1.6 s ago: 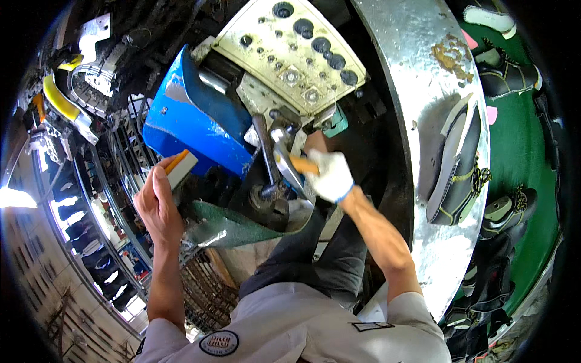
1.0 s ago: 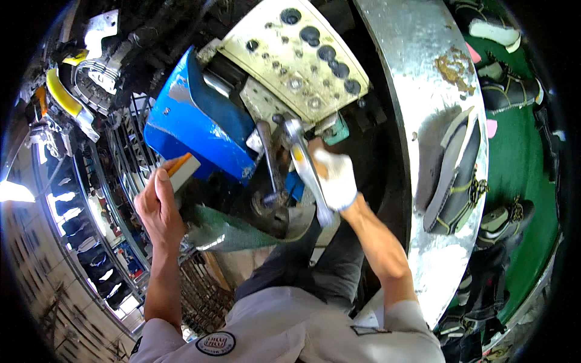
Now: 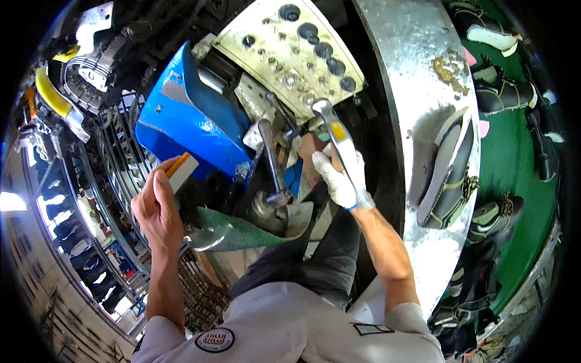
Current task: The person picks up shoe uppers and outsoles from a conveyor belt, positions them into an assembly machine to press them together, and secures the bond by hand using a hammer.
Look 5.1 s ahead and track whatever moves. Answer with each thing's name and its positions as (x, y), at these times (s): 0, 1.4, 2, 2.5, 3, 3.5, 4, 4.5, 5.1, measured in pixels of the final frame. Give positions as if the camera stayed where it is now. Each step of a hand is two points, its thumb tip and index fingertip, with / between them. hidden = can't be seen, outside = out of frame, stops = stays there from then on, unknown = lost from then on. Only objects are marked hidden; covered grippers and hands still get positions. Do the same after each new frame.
wooden-handled cobbler's hammer: (339, 154) (364, 183) (343, 183) (350, 177) (368, 184) (393, 205) (399, 238) (377, 241) (370, 210)
short dark metal locking lever: (281, 112) (290, 118) (288, 118) (290, 117) (293, 120) hidden hidden hidden (292, 116)
left hand: (155, 168)/(171, 156) (276, 112)/(273, 112) (275, 111)/(279, 109) (283, 107)/(277, 106) (288, 115)/(272, 108) (291, 121)/(273, 108) (291, 121)/(267, 104) (294, 118)/(272, 104) (271, 114)/(271, 118)
right hand: (314, 156)/(317, 159) (346, 200)/(350, 211) (325, 191)/(329, 205) (330, 186)/(333, 200) (349, 198)/(351, 210) (373, 219)/(375, 231) (386, 252)/(384, 262) (371, 257)/(369, 261) (357, 221)/(358, 235)

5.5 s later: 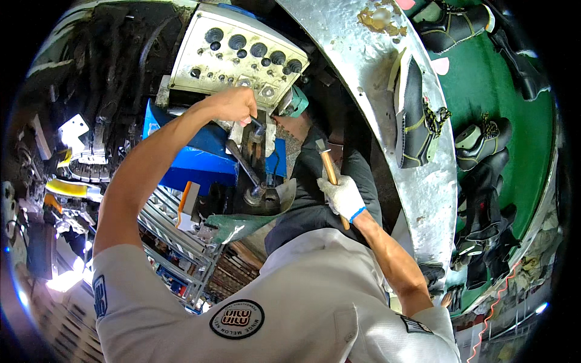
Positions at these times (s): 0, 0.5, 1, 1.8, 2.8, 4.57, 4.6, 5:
wooden-handled cobbler's hammer: (329, 166) (318, 162) (338, 160) (335, 161) (344, 158) (295, 127) (283, 129) (283, 130)
short dark metal locking lever: (255, 123) (263, 121) (251, 127) (243, 140) (250, 134) (256, 136) (255, 136) (254, 131)
left hand: (244, 120)/(252, 119) (251, 121)/(251, 125) (244, 124)/(238, 127) (262, 133)/(253, 138) (260, 131)/(250, 132) (266, 130)/(250, 143) (267, 131)/(248, 144) (261, 129)/(258, 131)
right hand: (319, 180)/(327, 194) (307, 178)/(314, 192) (327, 173)/(334, 187) (324, 177)/(330, 188) (333, 172)/(337, 184) (284, 144)/(281, 144) (276, 145)/(274, 144) (275, 145)/(275, 144)

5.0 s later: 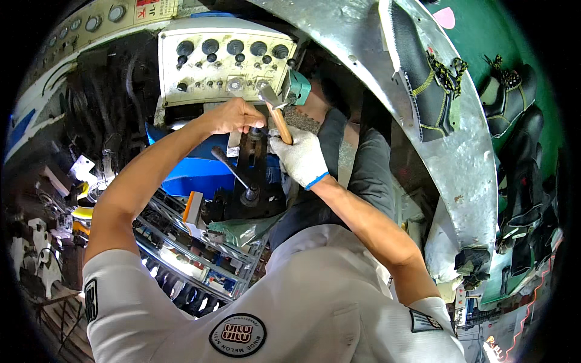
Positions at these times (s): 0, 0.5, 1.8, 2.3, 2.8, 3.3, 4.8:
wooden-handled cobbler's hammer: (281, 123) (285, 117) (305, 148) (319, 158) (326, 157) (332, 159) (282, 102)
short dark metal locking lever: (255, 130) (266, 130) (292, 124) (290, 122) (291, 122) (289, 123) (269, 129)
left hand: (261, 125)/(261, 128) (268, 128)/(269, 125) (270, 119)/(277, 117) (275, 120)/(279, 119) (272, 123)/(274, 119) (270, 124)/(269, 124) (257, 124)/(269, 118)
right hand: (274, 140)/(276, 139) (277, 139)/(281, 142) (313, 197)/(323, 173) (332, 191)/(346, 189) (333, 193)/(343, 190) (324, 183)/(330, 175) (277, 135)/(283, 132)

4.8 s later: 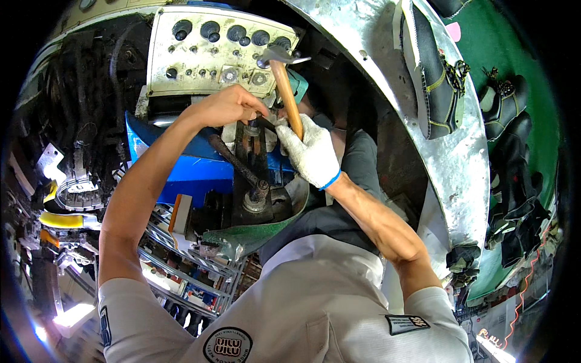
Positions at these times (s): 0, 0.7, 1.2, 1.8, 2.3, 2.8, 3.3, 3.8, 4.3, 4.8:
wooden-handled cobbler's hammer: (286, 93) (290, 96) (295, 100) (340, 151) (347, 158) (349, 159) (321, 165) (349, 163) (356, 160) (317, 164)
short dark metal locking lever: (268, 124) (267, 125) (283, 125) (283, 128) (282, 129) (280, 129) (276, 132) (281, 131) (275, 132) (270, 130)
left hand: (253, 119)/(265, 114) (256, 121)/(263, 119) (276, 125)/(270, 127) (266, 119)/(271, 121) (261, 123)/(271, 121) (260, 125)/(274, 119) stops
right hand: (280, 129)/(284, 127) (283, 133)/(283, 135) (292, 131)/(291, 137) (353, 177)/(330, 184) (360, 173)/(341, 189) (358, 179)/(340, 194) (335, 188)/(323, 211) (353, 183)/(337, 201) (362, 184)/(347, 202) (330, 197)/(316, 220)

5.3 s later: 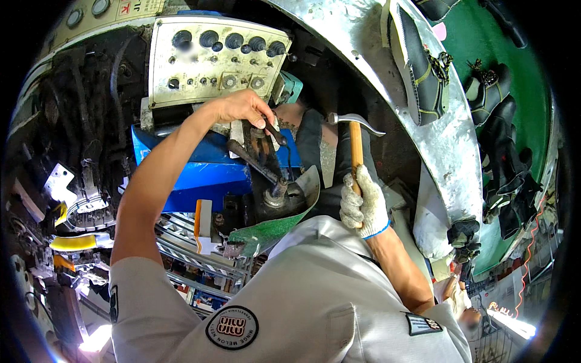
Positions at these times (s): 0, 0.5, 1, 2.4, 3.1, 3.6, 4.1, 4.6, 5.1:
wooden-handled cobbler's hammer: (356, 146) (356, 147) (353, 154) (343, 147) (303, 98) (284, 94) (291, 97) (295, 101) (313, 103)
short dark metal locking lever: (275, 133) (269, 135) (274, 136) (267, 134) (268, 128) (265, 123) (269, 128) (271, 131) (277, 129)
left hand: (260, 128)/(271, 125) (252, 131)/(258, 128) (256, 132)/(260, 131) (257, 132)/(265, 129) (257, 127)/(268, 122) (258, 127)/(271, 120) (259, 128)/(269, 122) (258, 135)/(268, 128) (258, 133)/(263, 124)
right hand: (364, 167)/(351, 183) (359, 167)/(348, 183) (356, 171)/(346, 189) (332, 165)/(329, 172) (276, 138)/(289, 134) (266, 135)/(271, 136) (272, 137)/(278, 139) (273, 139)/(279, 140) (294, 138)/(297, 137)

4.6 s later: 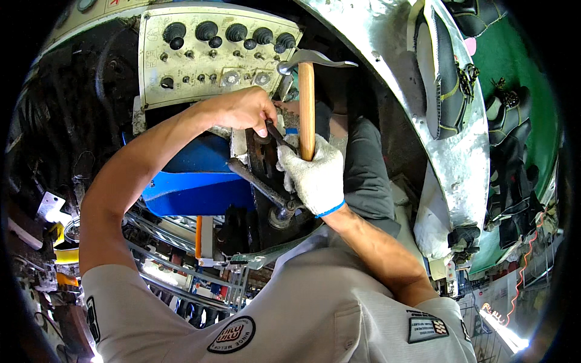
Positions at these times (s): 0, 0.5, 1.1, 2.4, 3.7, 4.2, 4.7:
wooden-handled cobbler's hammer: (307, 105) (326, 107) (315, 109) (354, 181) (376, 176) (345, 180) (368, 176)
short dark metal locking lever: (278, 135) (285, 132) (281, 136) (291, 136) (289, 136) (288, 135) (279, 137)
right hand: (281, 149)/(287, 149) (304, 146)/(306, 143) (298, 150)/(301, 147) (372, 197)/(348, 202) (371, 202)/(355, 212) (347, 210)/(334, 224) (365, 204)/(348, 216)

